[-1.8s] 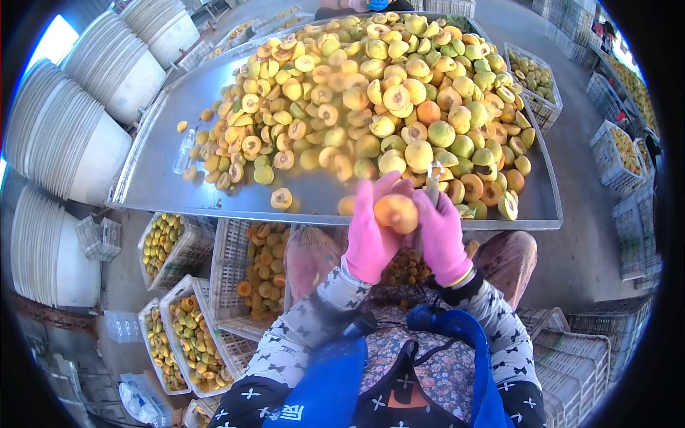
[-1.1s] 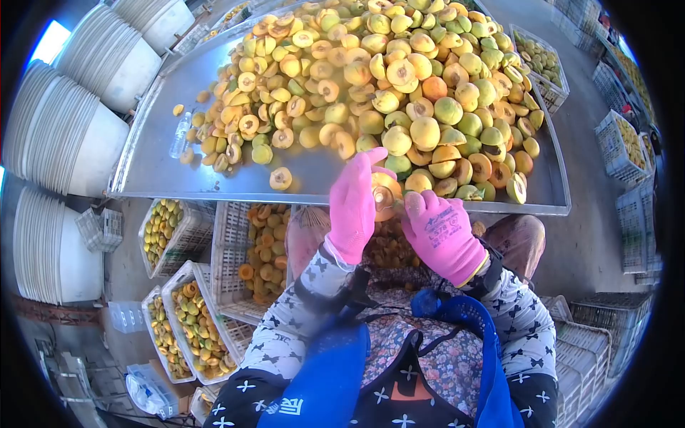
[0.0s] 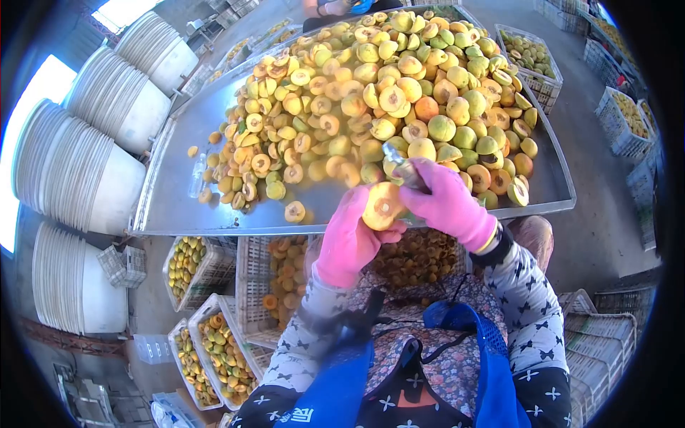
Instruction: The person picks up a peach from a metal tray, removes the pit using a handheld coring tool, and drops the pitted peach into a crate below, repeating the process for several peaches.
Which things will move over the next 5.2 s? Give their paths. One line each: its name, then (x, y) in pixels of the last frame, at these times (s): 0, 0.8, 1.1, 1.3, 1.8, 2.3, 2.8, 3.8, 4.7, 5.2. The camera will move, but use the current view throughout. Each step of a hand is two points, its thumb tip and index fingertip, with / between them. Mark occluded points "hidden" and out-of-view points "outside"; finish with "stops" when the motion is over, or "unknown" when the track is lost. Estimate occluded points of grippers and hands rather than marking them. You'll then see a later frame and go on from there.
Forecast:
metal loop coring tool: (402, 168) (393, 221) (386, 237) (382, 236) (383, 240) (398, 250) (409, 266) (401, 220) (399, 206) (394, 218)
orange-yellow peach half: (382, 205) (371, 210) (369, 214) (371, 213) (372, 217) (389, 219) (327, 245) hidden hidden hidden
yellow peach half: (295, 212) (295, 212) (295, 212) (295, 212) (295, 212) (295, 212) (295, 212) (368, 218) (385, 217) (374, 210)
left hand: (355, 193)/(378, 181) (371, 196)/(368, 180) (365, 198)/(366, 186) (348, 188)/(364, 182) (340, 198)/(371, 194) (369, 196)/(390, 201) (312, 222)/(332, 222) (368, 207)/(372, 190) (390, 211)/(386, 189) (359, 197)/(369, 183)
right hand: (403, 191)/(404, 171) (396, 234)/(402, 214) (382, 255)/(391, 235) (380, 261)/(388, 244) (381, 268)/(384, 257) (396, 276)/(397, 277) (411, 289)/(411, 285) (389, 239)/(398, 214) (393, 226)/(401, 207) (398, 234)/(402, 215)

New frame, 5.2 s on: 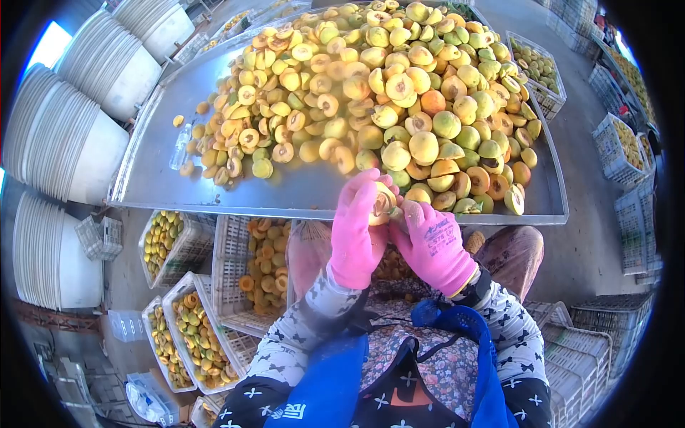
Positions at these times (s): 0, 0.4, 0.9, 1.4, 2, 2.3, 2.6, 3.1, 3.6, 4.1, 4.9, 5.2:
metal loop coring tool: (394, 213) (388, 220) (385, 233) (392, 251) (410, 274) (438, 250) (458, 234) (474, 134) (396, 100) (406, 158) (425, 179) (427, 180)
yellow peach half: (380, 204) (374, 205) (376, 210) (387, 227) hidden hidden hidden hidden hidden hidden hidden hidden
left hand: (363, 188)/(374, 173) (372, 193)/(373, 178) (354, 186)/(381, 193) (388, 190)/(408, 220) (248, 181)/(235, 176) (303, 137)/(283, 124) (373, 90)/(351, 65) (350, 96)/(344, 78) (351, 114)/(343, 99) (343, 161)/(332, 130) (397, 166)/(402, 140) (396, 176)/(413, 171)
right hand: (396, 230)/(403, 211) (385, 239)/(394, 226) (386, 255)/(390, 243) (390, 279)/(390, 280) (414, 286)/(421, 274) (429, 269)/(434, 248) (454, 249)/(458, 227) (466, 147)/(464, 133) (404, 106)/(385, 86) (420, 163)/(395, 142) (397, 198)/(408, 151) (401, 206)/(405, 164)

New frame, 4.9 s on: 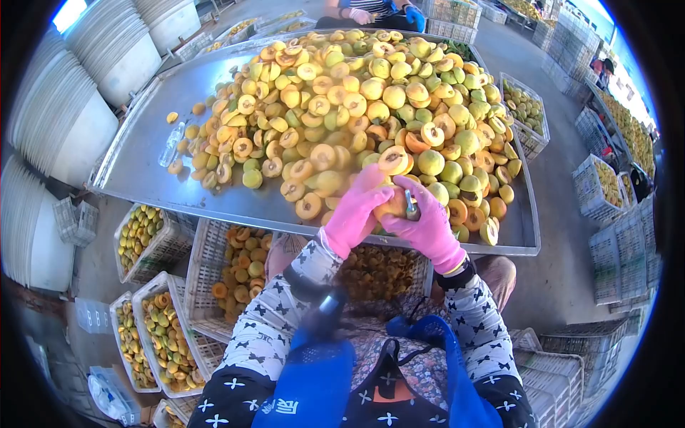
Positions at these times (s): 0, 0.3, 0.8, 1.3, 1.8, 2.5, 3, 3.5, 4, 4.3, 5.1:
metal loop coring tool: (411, 205) (412, 207) (389, 206) (391, 207) (394, 202) (416, 235) (404, 258) (383, 274) (380, 276) (391, 271) (407, 265)
soft yellow peach half: (390, 203) (391, 211) (361, 222) (363, 215) (358, 227) (365, 232) (356, 241) (358, 262) (358, 272) (345, 263) hidden
red-blushed peach half: hidden (397, 202) (369, 209) (370, 200) (373, 189) hidden hidden hidden hidden hidden hidden
left hand: (388, 192)/(394, 169) (386, 200)/(400, 198) (352, 210)/(373, 201) (356, 198)/(379, 192) (360, 229)/(359, 197) (368, 244)/(363, 196) (357, 247)/(360, 203) (360, 273)/(361, 229) (357, 284)/(361, 240) (354, 277)/(352, 243) (395, 388)/(448, 359)
right hand: (385, 220)/(398, 179) (387, 228)/(394, 190) (369, 232)/(359, 205) (371, 210)/(369, 193) (377, 192)/(379, 192) (402, 245)/(398, 226) (399, 271)/(402, 245) (386, 286)/(385, 258) (387, 286)/(381, 262) (393, 283)/(392, 260) (399, 276)/(406, 257)

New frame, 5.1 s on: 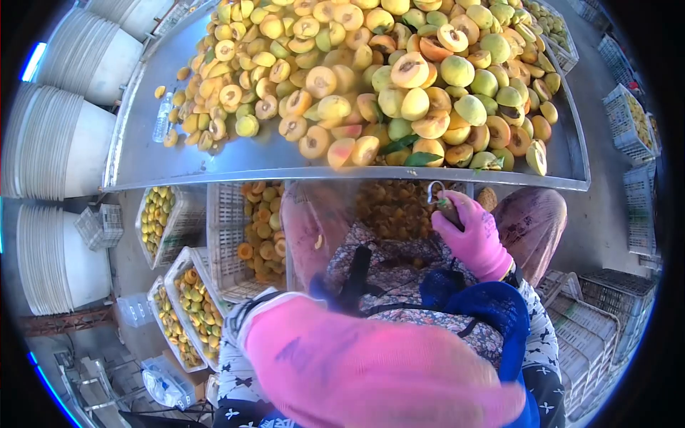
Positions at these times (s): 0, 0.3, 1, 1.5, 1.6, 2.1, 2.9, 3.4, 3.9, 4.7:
metal loop coring tool: (444, 205) (444, 202) (425, 203) (413, 201) (412, 201) (402, 204) (405, 219) (409, 229) (406, 221) (427, 248)
soft yellow peach half: hidden hidden (381, 192) (389, 197) (389, 195) (383, 184) (400, 186) (406, 204) (392, 193) (398, 216)
left hand: outside/(502, 414) outside/(512, 419) (353, 173)/(388, 149) (395, 207)/(391, 155) (395, 207)/(395, 158) (398, 175)/(396, 153) (386, 175)/(398, 166) (402, 162)/(421, 193) (360, 147)/(397, 157) (399, 193)/(403, 168)
right hand: (435, 221)/(443, 195) (436, 217)/(445, 194) (418, 226)/(431, 196) (410, 221)/(427, 201) (410, 220)/(425, 199) (397, 227)/(411, 210) (394, 244)/(401, 234) (403, 259)/(405, 258) (405, 241)/(405, 213) (406, 289)/(404, 284)

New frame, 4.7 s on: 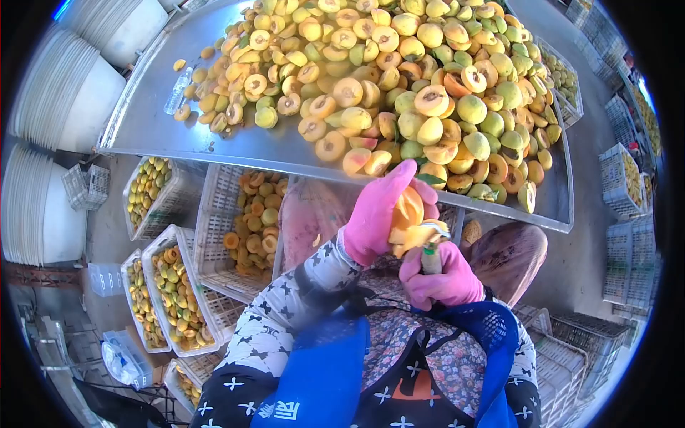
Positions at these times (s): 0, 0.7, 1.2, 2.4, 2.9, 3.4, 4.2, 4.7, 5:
metal loop coring tool: (431, 253) (423, 241) (453, 239) (513, 193) (496, 206) (477, 199) (449, 196) (425, 200) (414, 219)
soft yellow peach half: (410, 221) (419, 235) (426, 229) (439, 260) (365, 238) (238, 213) hidden hidden hidden
orange peach half: hidden hidden hidden hidden hidden hidden (384, 159) (413, 184) (413, 191)
left hand: (416, 201)/(419, 182) (408, 229)/(422, 209) (421, 240)/(434, 222) (444, 280)/(461, 260) (345, 219)/(394, 188) (224, 188)/(214, 173) (358, 136)/(388, 132) (415, 186)/(421, 162) (409, 179)/(417, 173)
right hand: (409, 286)/(408, 282) (427, 244)/(435, 212) (438, 242)/(456, 211) (485, 206)/(497, 182) (475, 216)/(486, 196) (457, 216)/(466, 191) (439, 214)/(452, 179) (427, 213)/(438, 188) (406, 236)/(417, 219)

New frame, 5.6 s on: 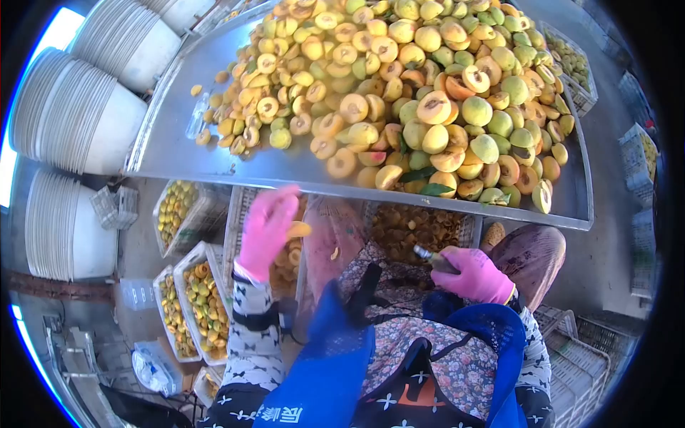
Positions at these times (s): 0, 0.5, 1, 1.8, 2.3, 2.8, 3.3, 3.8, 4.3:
metal loop coring tool: (436, 260) (442, 230) (427, 213) (413, 239) (416, 252) (422, 255) (431, 239) (423, 208) (416, 227)
pale yellow peach half: (389, 177) (380, 171) (405, 203) (406, 214) (412, 224) hidden hidden hidden hidden
yellow peach half: (341, 163) (341, 163) (341, 163) (341, 163) (341, 163) (341, 163) (339, 161) (400, 196) (405, 205)
left hand: (291, 199)/(297, 192) (381, 167)/(381, 152) (401, 188)/(414, 172) (385, 182)/(412, 182) (408, 176)/(432, 199) (311, 172)/(302, 162) (345, 157)/(343, 146) (386, 168)/(406, 160) (408, 180)/(411, 168)
right hand: (434, 274)/(440, 267) (435, 246)/(443, 230) (425, 227)/(434, 201) (407, 254)/(418, 244) (408, 279)/(408, 279) (419, 272)/(427, 264) (421, 259)/(428, 240) (422, 227)/(433, 211) (407, 248)/(420, 234)

